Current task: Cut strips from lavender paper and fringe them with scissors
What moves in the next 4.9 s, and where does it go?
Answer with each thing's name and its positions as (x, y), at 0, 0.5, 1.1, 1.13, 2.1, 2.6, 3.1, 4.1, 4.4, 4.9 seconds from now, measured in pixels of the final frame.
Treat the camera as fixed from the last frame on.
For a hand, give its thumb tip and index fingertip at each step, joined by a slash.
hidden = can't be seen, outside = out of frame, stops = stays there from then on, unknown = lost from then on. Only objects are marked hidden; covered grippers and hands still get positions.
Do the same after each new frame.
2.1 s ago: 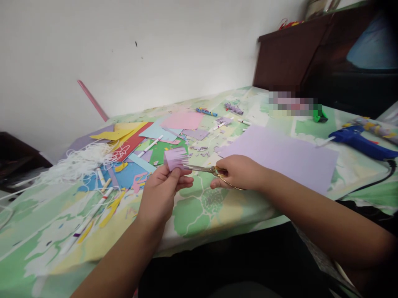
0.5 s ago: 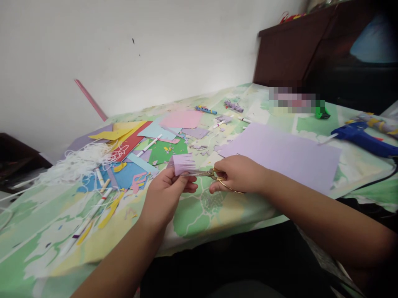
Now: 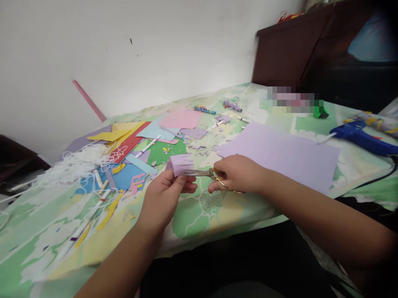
gold-handled scissors: (210, 173) (211, 174) (212, 172) (212, 172) (211, 172) (213, 167) (217, 168) (254, 99) (215, 107) (245, 116)
small fringed lavender paper strip: (182, 164) (182, 165) (182, 165) (182, 165) (175, 161) (172, 166) (199, 191) (230, 115) (213, 119) (232, 125)
left hand: (188, 174)/(192, 175) (188, 174)/(192, 176) (189, 174)/(191, 177) (189, 174)/(191, 177) (180, 168)/(183, 169) (180, 175)/(179, 172) (201, 204)/(205, 207) (206, 195)/(210, 192) (202, 193)/(207, 188) (211, 200)/(209, 180)
right hand: (208, 190)/(223, 179) (208, 190)/(223, 179) (208, 189)/(225, 178) (208, 189)/(225, 178) (209, 190)/(224, 178) (210, 184)/(225, 176) (211, 193)/(208, 178) (234, 108)/(241, 113) (213, 114)/(216, 113) (241, 125)/(248, 122)

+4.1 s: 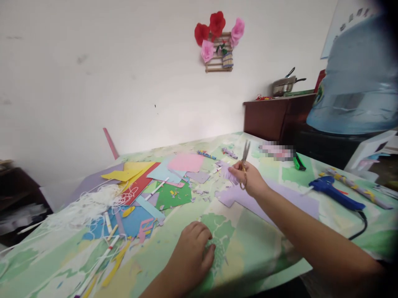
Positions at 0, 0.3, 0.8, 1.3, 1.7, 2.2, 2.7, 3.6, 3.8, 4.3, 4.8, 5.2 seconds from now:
gold-handled scissors: (243, 163) (216, 159) (240, 167) (258, 175) (255, 172) (249, 167) (243, 162) (255, 197) (254, 189) (253, 188) (243, 196) (221, 160)
small fringed lavender paper strip: (228, 172) (214, 168) (230, 173) (251, 187) (248, 177) (231, 178) (216, 180) stops
large lavender paper sheet: (274, 199) (274, 199) (274, 199) (274, 199) (274, 209) (262, 200) (264, 203) (264, 235) (263, 231) (261, 242) (247, 252) (219, 214)
left hand: (210, 246)/(214, 242) (207, 243)/(211, 238) (215, 252)/(212, 229) (213, 237)/(216, 231) (242, 196)/(234, 188) (241, 200)/(230, 193) (252, 219)/(236, 212) (224, 277)/(222, 257) (223, 277)/(222, 260) (216, 292)/(227, 274) outside (195, 223)/(196, 220)
right hand: (230, 169)/(235, 171) (214, 164)/(217, 163) (237, 175)/(243, 171) (260, 185)/(264, 184) (257, 181)/(258, 178) unknown

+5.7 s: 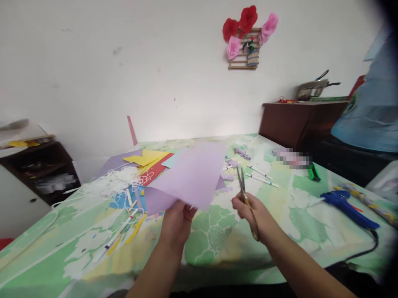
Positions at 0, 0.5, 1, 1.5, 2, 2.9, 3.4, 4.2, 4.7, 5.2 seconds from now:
gold-handled scissors: (244, 196) (255, 201) (299, 279) outside outside (323, 290) (257, 234) (230, 214) (226, 220) (241, 210)
large lavender paper sheet: (190, 176) (208, 204) (221, 236) (225, 256) (224, 252) (231, 245) (238, 229) (232, 223) (233, 224) (226, 223)
left hand: (186, 195)/(183, 188) (202, 228)/(225, 232) (255, 289)/(260, 273) outside outside/(268, 269) (249, 291)/(259, 277) (232, 251)/(236, 250) (220, 242)/(215, 238) (220, 239)/(221, 234) (218, 235)/(218, 235)
right hand: (231, 201)/(237, 207) (236, 204)/(237, 206) (274, 285)/(271, 281) outside outside outside/(298, 289) (250, 252)/(249, 244) (225, 230)/(226, 231) (221, 234)/(226, 237) (235, 227)/(230, 220)

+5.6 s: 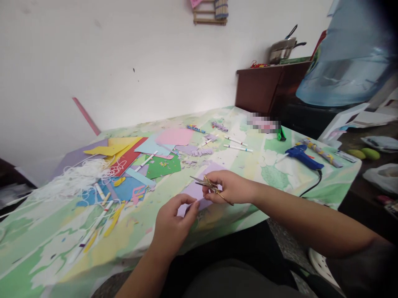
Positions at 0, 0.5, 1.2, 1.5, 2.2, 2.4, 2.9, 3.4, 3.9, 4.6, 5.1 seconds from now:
gold-handled scissors: (210, 185) (199, 166) (197, 111) (223, 76) (251, 144) (263, 173) (242, 179) (239, 181) (232, 178) (233, 178) (239, 183)
large lavender paper sheet: (202, 189) (199, 193) (191, 170) (202, 185) (207, 203) (216, 208) (219, 214) (215, 220) (214, 216) (213, 217) (216, 219)
left hand: (196, 204)/(196, 204) (190, 183)/(193, 187) (175, 146)/(191, 149) (187, 154)/(150, 124) (215, 164)/(223, 158) (219, 176)/(225, 170) (230, 190)/(233, 182) (235, 202)/(238, 195) (218, 219)/(206, 194) (209, 215)/(213, 190) (223, 181)/(222, 186)
right hand: (209, 198)/(206, 195) (203, 178)/(203, 176) (182, 126)/(192, 121) (178, 94)/(198, 97) (244, 154)/(249, 151) (264, 180)/(269, 175) (247, 186)/(248, 177) (242, 186)/(245, 178) (237, 187)/(240, 176) (239, 192)/(244, 181) (245, 190)/(249, 184)

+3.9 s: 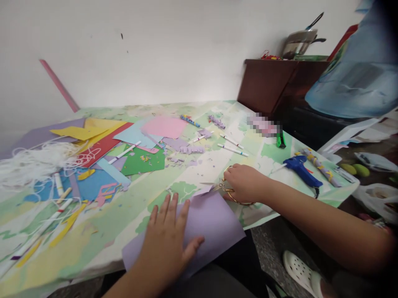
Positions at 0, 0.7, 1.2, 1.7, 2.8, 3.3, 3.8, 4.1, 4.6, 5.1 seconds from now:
gold-handled scissors: (221, 185) (222, 186) (228, 192) (225, 193) (222, 188) (220, 185) (228, 188) (232, 193) (237, 188) (211, 190)
large lavender paper sheet: (193, 232) (191, 234) (194, 238) (180, 234) (178, 235) (187, 230) (186, 233) (186, 235) (187, 237) (185, 239)
left hand: (197, 236)/(188, 202) (186, 231)/(196, 199) (209, 190)/(207, 195) (218, 214)/(220, 202) (234, 236)/(229, 212) (204, 212)/(200, 195) unknown
right hand: (225, 197)/(230, 184) (226, 204)/(234, 190) (233, 203)/(239, 194) (228, 208)/(236, 194) (228, 200)/(233, 186) (225, 196)/(232, 185) (236, 200)/(242, 189) (240, 203)/(248, 197) (243, 199)/(251, 193) (218, 197)/(215, 191)

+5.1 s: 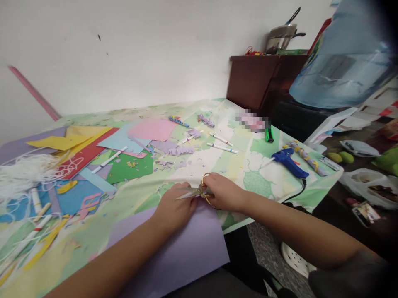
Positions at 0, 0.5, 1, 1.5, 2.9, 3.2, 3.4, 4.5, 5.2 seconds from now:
gold-handled scissors: (200, 191) (206, 197) (210, 208) (211, 204) (239, 198) (235, 202) (233, 203) (236, 198) (229, 191)
large lavender paper sheet: (174, 244) (169, 244) (166, 240) (166, 237) (169, 248) (167, 243) (166, 247) (182, 246) (170, 253)
left hand: (196, 197)/(198, 199) (196, 223)/(197, 211) (196, 228)/(199, 209) (196, 229)/(204, 209) (206, 213)/(201, 209) (205, 208)/(202, 208) (207, 211)/(203, 210) (199, 197)/(199, 199) (191, 200)/(191, 203)
right hand: (207, 198)/(204, 192) (210, 193)/(210, 197) (210, 199)/(208, 202) (218, 199)/(212, 202) (251, 205)/(249, 197) (247, 208)/(247, 201) (244, 209)/(245, 203) (248, 206)/(248, 201) (238, 199)/(238, 190)

